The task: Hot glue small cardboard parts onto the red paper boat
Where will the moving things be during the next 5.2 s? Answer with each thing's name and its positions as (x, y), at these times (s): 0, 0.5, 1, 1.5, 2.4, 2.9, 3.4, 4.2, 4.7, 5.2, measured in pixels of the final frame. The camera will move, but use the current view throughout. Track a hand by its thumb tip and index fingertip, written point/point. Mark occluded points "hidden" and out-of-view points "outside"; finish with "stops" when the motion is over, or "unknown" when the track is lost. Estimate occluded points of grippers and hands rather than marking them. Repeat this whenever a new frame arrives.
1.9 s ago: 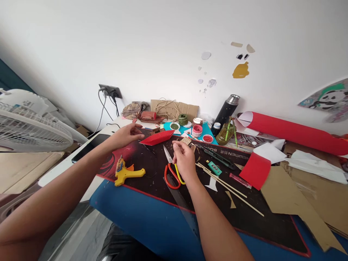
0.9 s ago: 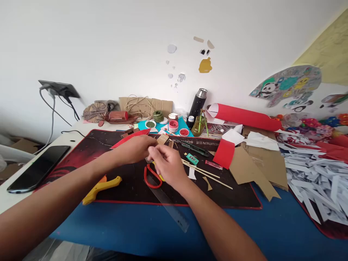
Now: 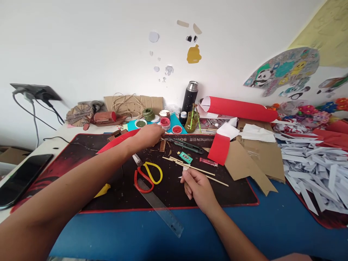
red paper boat with cardboard cabin: (117, 141) (117, 141) (117, 141) (117, 141) (121, 140) (94, 130) outside (130, 140) stops
short wooden stick piece: (181, 177) (164, 164) (148, 151) (142, 153) (154, 149) (157, 147) (155, 149) (156, 149) (154, 150) (152, 152)
left hand: (159, 137)/(161, 139) (161, 135)/(160, 137) (150, 155)/(148, 159) (131, 151)/(133, 152) (114, 146)/(106, 145) (95, 143)/(85, 135) (52, 160)/(85, 146) (119, 150)/(112, 146) (117, 151)/(114, 146) (116, 150)/(114, 147)
right hand: (183, 170)/(182, 183) (178, 169)/(179, 183) (147, 152)/(151, 155) (140, 150)/(145, 153) (153, 146)/(156, 149) (156, 143)/(159, 147) (154, 145)/(157, 148) (154, 145)/(157, 148) (153, 147)/(156, 149) (151, 149)/(155, 151)

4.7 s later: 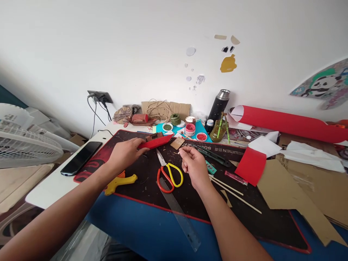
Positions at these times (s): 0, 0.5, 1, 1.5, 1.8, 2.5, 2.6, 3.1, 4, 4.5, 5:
red paper boat with cardboard cabin: (156, 141) (156, 140) (155, 140) (154, 141) (154, 141) (155, 141) (156, 142) (155, 141) (157, 144) (160, 148) (162, 151)
short wooden stick piece: (179, 152) (177, 154) (177, 154) (169, 162) (168, 166) (169, 166) (169, 166) (169, 161) (169, 152) (166, 145) (167, 146)
left hand: (146, 147)/(144, 143) (145, 147)/(144, 144) (145, 146)/(143, 143) (146, 147)/(143, 145) (146, 148)/(142, 145) (145, 149)/(143, 146) (145, 148)/(142, 146) (144, 148)/(142, 146) (146, 151)/(144, 151) (153, 156)/(150, 156) (158, 160)/(153, 159)
right hand: (179, 149)/(180, 152) (177, 150)/(179, 153) (177, 150)/(179, 153) (170, 159)/(171, 162) (172, 166)/(172, 167) (174, 167)/(173, 169) (174, 167)/(173, 169) (174, 167)/(175, 169) (169, 153)/(170, 156) (166, 146)/(166, 149) (168, 147)/(168, 150)

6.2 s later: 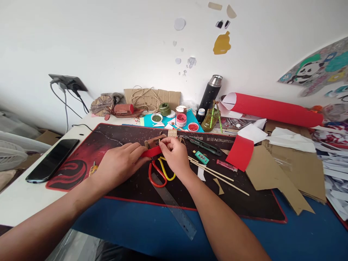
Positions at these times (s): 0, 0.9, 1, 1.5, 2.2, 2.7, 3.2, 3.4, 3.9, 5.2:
red paper boat with cardboard cabin: (154, 146) (144, 132) (145, 133) (138, 135) stops
yellow hot glue gun: (94, 169) (94, 169) (94, 169) (94, 169) (94, 169) (96, 185) (101, 163) (127, 133) (156, 133) (166, 140)
short wooden stick piece: (159, 141) (161, 142) (161, 142) (157, 144) (127, 152) (90, 156) (16, 149) (59, 151) (122, 141) (144, 128)
left hand: (149, 156)/(144, 153) (129, 141)/(131, 144) (128, 143)/(131, 146) (147, 146)/(148, 145) (129, 146)/(126, 152) (85, 152)/(91, 156) (0, 149)/(24, 147) (52, 148)/(66, 151) (121, 137)/(124, 142) (143, 126)/(143, 129)
right hand: (160, 142)/(160, 145) (161, 143)/(163, 146) (161, 144)/(162, 146) (156, 146)/(159, 149) (140, 162)/(141, 161) (107, 193)/(115, 174) (108, 170)/(115, 170) (131, 142)/(132, 150) (155, 143)/(153, 151) (158, 149)/(151, 152)

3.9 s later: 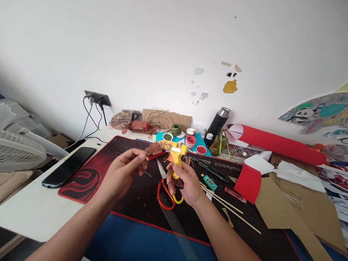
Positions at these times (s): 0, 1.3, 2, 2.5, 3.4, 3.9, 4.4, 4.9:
yellow hot glue gun: (176, 154) (186, 160) (192, 161) (195, 160) (191, 163) stops
short wooden stick piece: (147, 157) (164, 147) (174, 163) (166, 151) stops
left hand: (149, 154)/(147, 158) (164, 146)/(162, 148) (175, 160)/(172, 162) (167, 149)/(164, 149) (165, 149)/(162, 149) stops
right hand: (174, 163)/(169, 169) (176, 169)/(166, 170) (182, 161)/(170, 164) (186, 160)/(177, 165) (181, 165)/(177, 180) (181, 164)/(178, 180) stops

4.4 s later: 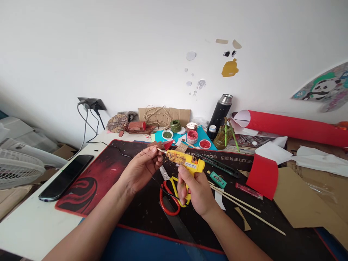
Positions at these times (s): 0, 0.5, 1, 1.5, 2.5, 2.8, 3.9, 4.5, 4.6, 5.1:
left hand: (160, 149)/(159, 150) (159, 149)/(159, 151) (159, 149)/(159, 151) (159, 149)/(157, 151) (158, 149)/(157, 152) (159, 149)/(157, 151) (159, 148)/(155, 146) (159, 152)/(155, 139) stops
right hand: (179, 164)/(179, 183) (178, 164)/(180, 185) (179, 164)/(181, 187) (178, 165)/(182, 188) (179, 165)/(182, 188) (178, 165)/(181, 188) (179, 162)/(177, 178) (177, 164)/(173, 177) (176, 165)/(173, 178) (176, 165)/(179, 183)

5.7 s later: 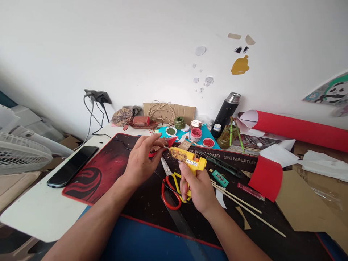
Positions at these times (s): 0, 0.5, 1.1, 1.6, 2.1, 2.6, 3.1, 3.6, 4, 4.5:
yellow hot glue gun: (190, 161) (190, 161) (190, 160) (190, 161) (192, 160) (143, 183) (137, 191) stops
short wooden stick piece: (166, 148) (166, 148) (166, 147) (166, 147) (156, 140) (123, 143) (136, 158) (153, 166) (161, 169) (166, 170)
left hand: (161, 148)/(162, 135) (161, 149)/(162, 134) (160, 147)/(161, 134) (160, 147)/(161, 133) (153, 141)/(144, 123) (121, 139)/(119, 125) (133, 154)/(132, 137) (154, 166)/(151, 146) (163, 168)/(159, 148) (168, 169)/(164, 151)
right hand: (179, 161)/(183, 182) (179, 161)/(183, 183) (180, 161)/(183, 181) (180, 161)/(184, 182) (181, 161)/(180, 177) (141, 190)/(149, 185) (149, 162)/(149, 165) (157, 163)/(157, 166) (161, 168)/(162, 169) (163, 171)/(167, 172)

